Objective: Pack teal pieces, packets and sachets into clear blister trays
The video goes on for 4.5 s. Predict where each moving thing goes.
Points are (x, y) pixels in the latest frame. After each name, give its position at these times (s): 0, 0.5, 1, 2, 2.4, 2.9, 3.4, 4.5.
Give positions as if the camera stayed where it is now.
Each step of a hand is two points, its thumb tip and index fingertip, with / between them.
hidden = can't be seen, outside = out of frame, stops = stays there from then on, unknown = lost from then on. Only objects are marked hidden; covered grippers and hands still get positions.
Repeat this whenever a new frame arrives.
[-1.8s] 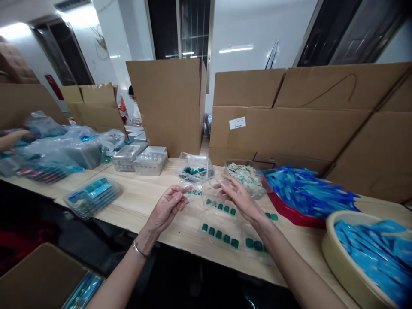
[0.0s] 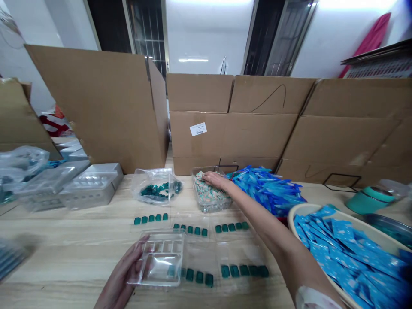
right hand: (205, 182)/(203, 182) (209, 183)/(208, 185) (208, 181)/(207, 184) (208, 191)/(207, 190) (208, 182)/(209, 182) (204, 185)/(202, 182) (205, 181)/(203, 179) (210, 191)/(207, 191)

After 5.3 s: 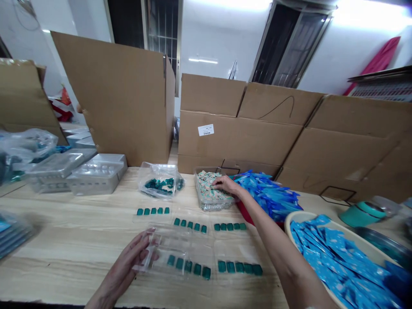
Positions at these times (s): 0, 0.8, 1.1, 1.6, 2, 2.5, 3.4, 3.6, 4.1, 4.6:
clear blister tray: (164, 252) (189, 228) (190, 231) (192, 237) (192, 238) (198, 245) (220, 257) (216, 258) (209, 278) (216, 296)
bunch of small white-green packets: (213, 186) (189, 223) (187, 232) (181, 250) (181, 253) (183, 257) (200, 269) (196, 272) (186, 294) outside
blue and teal pen-like tool: hidden hidden hidden hidden hidden hidden (225, 222) (213, 235) (207, 247) (211, 261)
left hand: (149, 238)/(155, 228) (172, 232)/(174, 222) (173, 235)/(176, 225) (171, 241)/(177, 229) (173, 241)/(179, 231) (179, 248)/(183, 236) (197, 250)/(202, 241) (194, 256)/(199, 244) (189, 275)/(193, 254) (186, 286)/(191, 269)
right hand: (213, 188)/(212, 186) (195, 223)/(192, 215) (193, 232)/(191, 223) (186, 249)/(182, 255) (184, 250)/(186, 259) (242, 192)/(243, 192) (233, 219)/(232, 210) (229, 233)/(226, 223) (318, 270)/(303, 251) (318, 253)/(315, 247)

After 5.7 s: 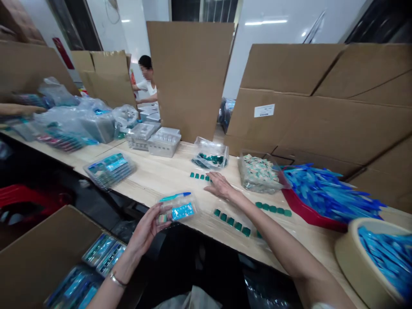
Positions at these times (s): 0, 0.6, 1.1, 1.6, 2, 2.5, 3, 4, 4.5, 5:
clear blister tray: (178, 209) (168, 212) (169, 215) (169, 215) (134, 183) (130, 186) (149, 194) stops
bunch of small white-green packets: (163, 218) (154, 224) (155, 224) (156, 223) (117, 196) (117, 199) (140, 205) stops
blue and teal pen-like tool: (175, 197) (165, 201) (167, 203) (167, 202) (128, 173) (123, 176) (144, 186) stops
shiny blue sachet: (182, 211) (174, 215) (174, 218) (175, 218) (142, 185) (139, 186) (156, 195) stops
clear blister insert with five teal pieces: (202, 177) (189, 173) (168, 205) (167, 208) (131, 178) (127, 180) (146, 189) (152, 178) (146, 189) (146, 189)
left hand: (162, 209)/(164, 203) (145, 213)/(154, 211) (153, 215)/(157, 210) (152, 217)/(154, 210) (111, 187)/(115, 188) (105, 192)/(112, 193) (129, 202)/(130, 201) (138, 208)/(135, 202) (120, 205)/(125, 200) (133, 200)/(128, 197)
right hand: (207, 188)/(207, 175) (196, 174)/(192, 167) (172, 199)/(171, 193) (180, 201)/(182, 192) (147, 168)/(151, 166) (141, 169)/(144, 169) (159, 177)/(159, 178) (164, 171)/(165, 172) (158, 179)/(160, 181) (157, 181)/(162, 183)

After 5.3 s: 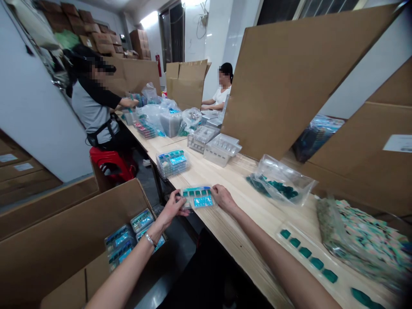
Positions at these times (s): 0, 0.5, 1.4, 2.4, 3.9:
clear blister tray: (198, 199) (196, 201) (172, 154) (175, 158) (175, 158)
blue and teal pen-like tool: (196, 189) (194, 190) (170, 146) hidden hidden
shiny blue sachet: (203, 202) (201, 204) (177, 155) (179, 158) (179, 158)
clear blister insert with five teal pieces: (198, 193) (195, 194) (170, 150) (174, 153) (174, 153)
left hand: (186, 198)/(180, 191) (184, 198)/(179, 190) (160, 156)/(155, 150) (173, 162)/(161, 150) (266, 177)/(258, 166)
right hand: (211, 189)/(212, 192) (209, 190)/(209, 192) (184, 145)/(184, 146) (220, 192)/(216, 187) (326, 278)/(321, 253)

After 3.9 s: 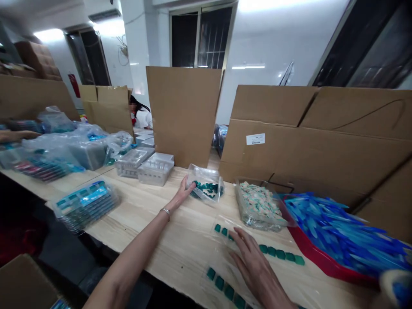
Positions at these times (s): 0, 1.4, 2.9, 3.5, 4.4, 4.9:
clear blister tray: (204, 182) (199, 190) (242, 240) (244, 234) stops
left hand: (193, 184)/(188, 176) (168, 207)/(172, 200) (219, 228)/(219, 225) (221, 221)/(224, 219) stops
right hand: (236, 252)/(229, 234) (212, 199)/(206, 198) (257, 203)/(253, 200) (256, 200)/(255, 196) (249, 196)/(249, 195) (249, 198)/(249, 196)

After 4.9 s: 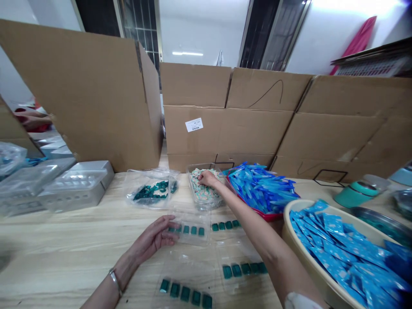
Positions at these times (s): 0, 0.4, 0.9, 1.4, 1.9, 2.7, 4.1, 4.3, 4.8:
bunch of small white-green packets: hidden hidden hidden hidden hidden (204, 182) (183, 222) (174, 232) (172, 231)
right hand: (200, 184)/(199, 182) (201, 180)/(200, 178) (199, 184)/(197, 182) (199, 182)/(196, 180) (203, 184)/(201, 183) (204, 186)/(200, 185) (180, 227)/(179, 225) (178, 232)/(174, 231) (175, 226)/(180, 218)

